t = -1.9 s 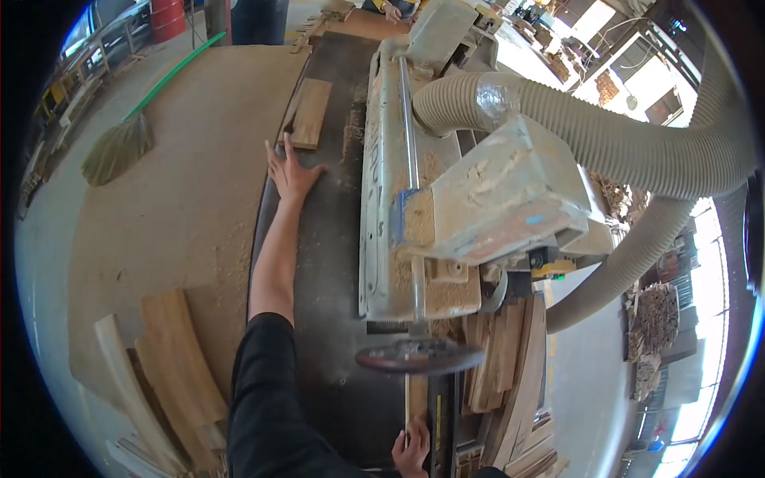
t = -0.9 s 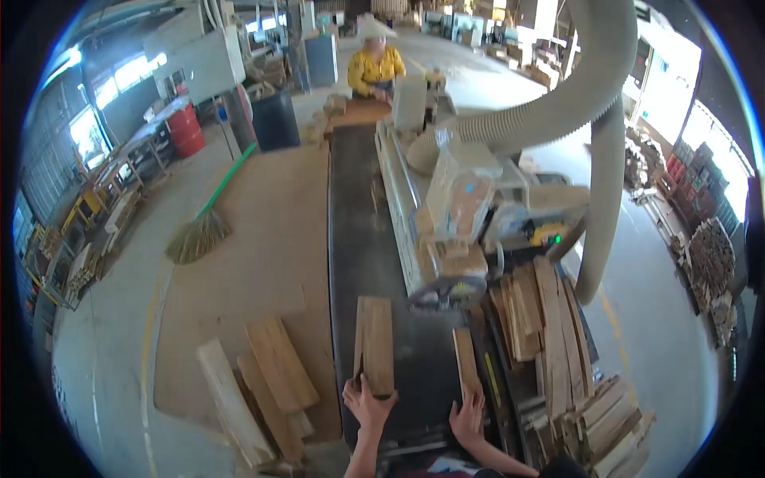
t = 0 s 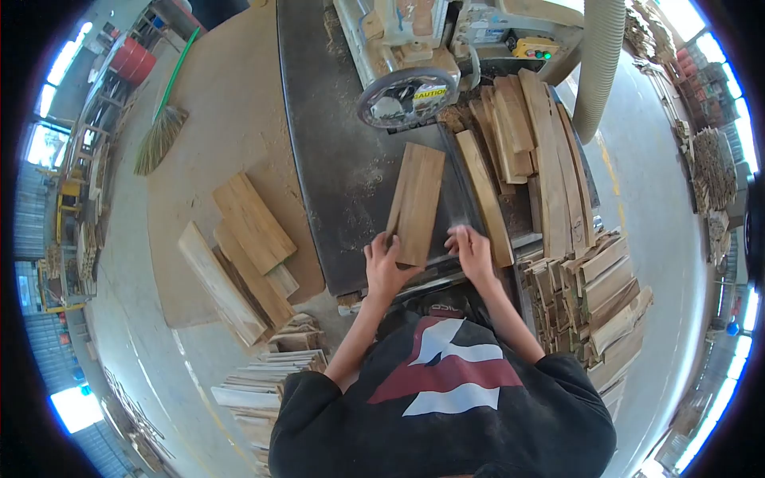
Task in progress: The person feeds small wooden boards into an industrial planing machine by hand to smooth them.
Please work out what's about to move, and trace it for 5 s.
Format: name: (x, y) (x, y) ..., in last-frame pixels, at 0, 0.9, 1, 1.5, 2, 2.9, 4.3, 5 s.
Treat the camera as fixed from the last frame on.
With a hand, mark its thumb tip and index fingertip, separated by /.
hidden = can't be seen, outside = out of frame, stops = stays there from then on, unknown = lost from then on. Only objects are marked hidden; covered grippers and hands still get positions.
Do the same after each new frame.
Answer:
short wide brown board: (417, 203) (427, 135) (425, 135) hidden hidden hidden hidden hidden
left hand: (415, 268)/(398, 238) (419, 168)/(403, 144) (417, 166)/(405, 151) (394, 179)/(385, 172) (300, 66)/(279, 55) (335, 121)/(323, 108) stops
right hand: (458, 229)/(451, 233) (444, 156)/(435, 166) (442, 155)/(433, 161) (425, 123)/(421, 128) (428, 188)/(433, 175) (429, 184)/(436, 175) (426, 183)/(431, 180) (427, 184)/(431, 182)

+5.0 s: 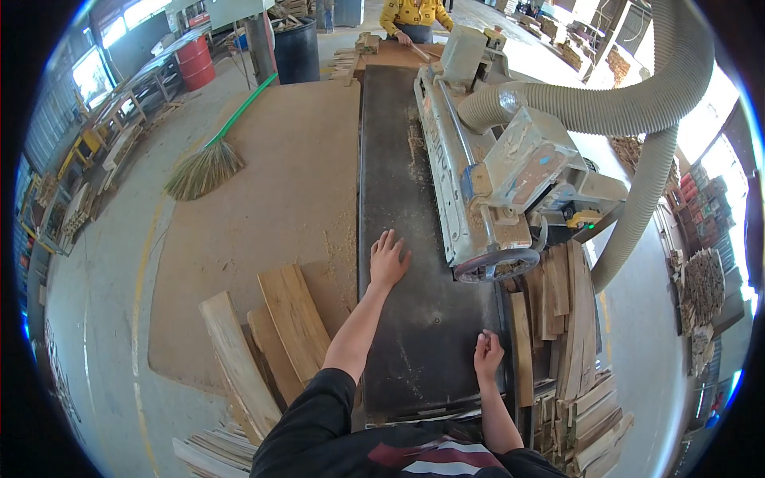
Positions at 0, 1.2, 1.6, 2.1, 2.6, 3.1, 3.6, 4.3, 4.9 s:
narrow two-tone board with wavy edge: hidden hidden hidden hidden (402, 45) (402, 45) (334, 178) (494, 342) (506, 310)
left hand: (408, 253)/(401, 239) (407, 252)/(400, 238) (407, 252)/(401, 238) (407, 253)/(401, 239) (408, 252)/(401, 238) (394, 240)/(391, 232) (347, 204)/(339, 202) (485, 370)/(471, 350) (496, 311)/(484, 301)
right hand: (481, 335)/(484, 332) (483, 335)/(484, 331) (482, 335)/(483, 333) (483, 334)/(483, 332) (482, 335)/(483, 333) (482, 335)/(483, 333) (480, 336)/(481, 334) (483, 386)/(470, 403) (496, 330)/(484, 345)

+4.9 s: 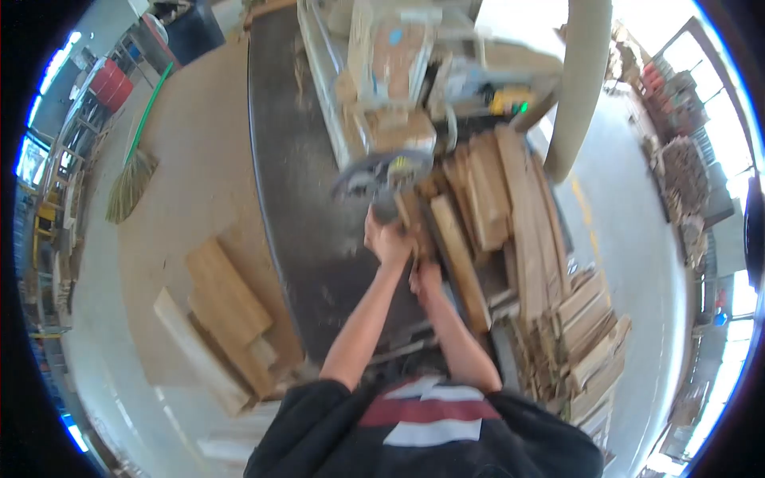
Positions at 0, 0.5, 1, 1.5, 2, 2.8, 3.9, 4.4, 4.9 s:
narrow two-tone board with wavy edge: (415, 225) (399, 202) (400, 195) hidden hidden hidden hidden hidden hidden
wide golden board: (227, 292) (227, 292) (233, 290) (291, 314) (370, 269) (400, 214) (400, 205) (392, 194) (389, 197)
tan board with bark edge: (229, 341) (229, 341) (229, 341) (229, 341) (229, 341) (229, 341) (225, 331) (283, 313) (324, 284)
left hand: (417, 226)/(402, 217) (395, 304)/(390, 276) (253, 304)/(218, 300) (265, 342)/(289, 306) (391, 301)/(369, 281) (394, 225)/(371, 211) (252, 347)/(228, 349) (299, 337)/(285, 329) (342, 330)/(328, 318)
right hand: (424, 247)/(414, 267) (405, 193)/(397, 210) (393, 218)/(398, 212) (374, 215)/(398, 193) (409, 324)/(424, 350) (414, 232)/(408, 246) (411, 208)/(403, 222) (389, 210)/(385, 213) (377, 213)/(405, 199)

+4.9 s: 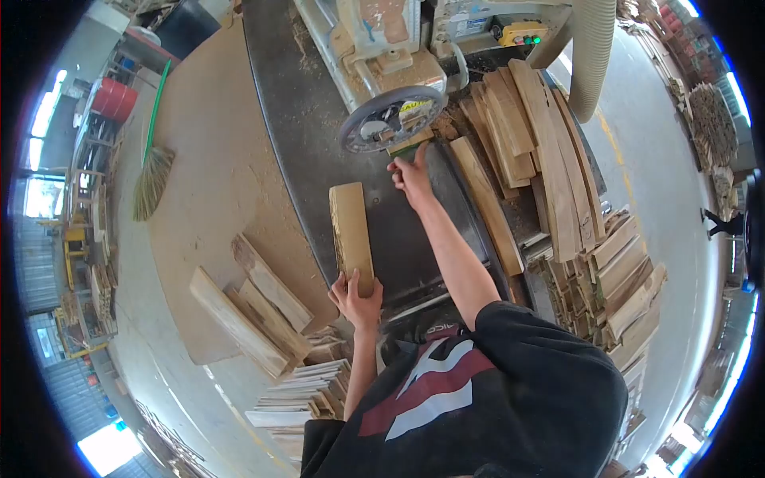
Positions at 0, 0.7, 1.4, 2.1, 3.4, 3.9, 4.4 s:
long narrow wooden strip: (488, 204) (488, 204) (488, 204) (488, 204) (488, 204) (479, 195) (447, 193)
tan board with bark edge: (353, 238) (426, 211) (430, 163) (428, 157) (392, 229) (379, 235) (425, 220)
left hand: (372, 282)/(356, 272) (437, 244)/(415, 227) (433, 165)/(409, 151) (436, 184)/(403, 165) (425, 266)/(398, 251) (415, 303)/(382, 261) (452, 288)/(422, 247)
right hand: (396, 160)/(424, 143) (443, 221)/(441, 246) (445, 184)/(441, 203) (444, 181)/(436, 200) (467, 273)/(474, 251) (492, 236)/(505, 220) (456, 209)/(454, 199)

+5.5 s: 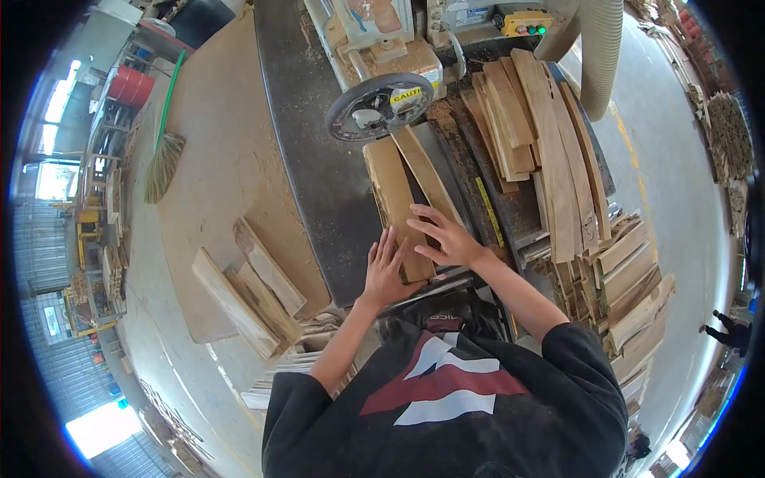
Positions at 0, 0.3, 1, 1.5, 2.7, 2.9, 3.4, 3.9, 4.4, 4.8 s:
long narrow wooden strip: (427, 182) (433, 180) (437, 162) (436, 160) (435, 165) (435, 163) (434, 161) (422, 183) (476, 186) (480, 196)
tan board with bark edge: (396, 207) (412, 208) (414, 165) (411, 139) hidden hidden hidden hidden hidden hidden
narrow pale board with green end: hidden hidden hidden hidden (276, 86) (276, 86) (282, 97) (312, 211) (378, 209) (419, 194)
left hand: (423, 282)/(407, 238) (444, 279)/(434, 247) (429, 225)/(418, 191) (418, 188)/(400, 166) (388, 143)/(387, 147) (346, 145)/(333, 146) (301, 129)/(290, 124) (319, 250)/(337, 233) (410, 263)/(391, 245) (450, 256)/(442, 235)
right hand: (418, 250)/(410, 222) (447, 206)/(442, 189) (448, 201)/(450, 185) (446, 205)/(448, 184) (445, 205)/(447, 186) (445, 204)/(446, 181) (443, 207)/(446, 185) (427, 245)/(428, 224) (489, 243)/(496, 223) (453, 247)/(456, 262)

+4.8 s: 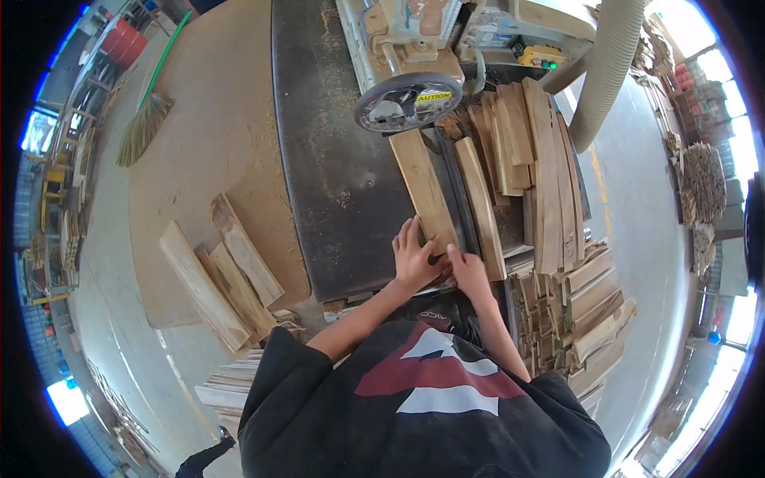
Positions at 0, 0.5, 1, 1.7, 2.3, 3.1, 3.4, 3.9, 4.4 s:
tan board with bark edge: hidden hidden hidden hidden hidden hidden (235, 128) (235, 128) (231, 148)
narrow pale board with green end: (424, 194) (406, 233) (393, 230) (397, 216) (428, 156) (410, 134) (411, 132) (420, 129) hidden
left hand: (443, 258)/(438, 237) (404, 304)/(406, 287) (408, 296)/(399, 280) (409, 290)/(408, 271) (431, 193)/(430, 177) (423, 150)/(415, 158) (384, 224)/(374, 226) (282, 245)/(278, 250) (273, 159)/(263, 160)
right hand: (448, 250)/(447, 265) (432, 278)/(433, 294) (431, 186)/(433, 191) (408, 266)/(416, 291) (442, 187)/(435, 208) (428, 199)/(421, 204) (418, 201)/(422, 188) (402, 145)/(423, 132) (408, 200)/(405, 190)

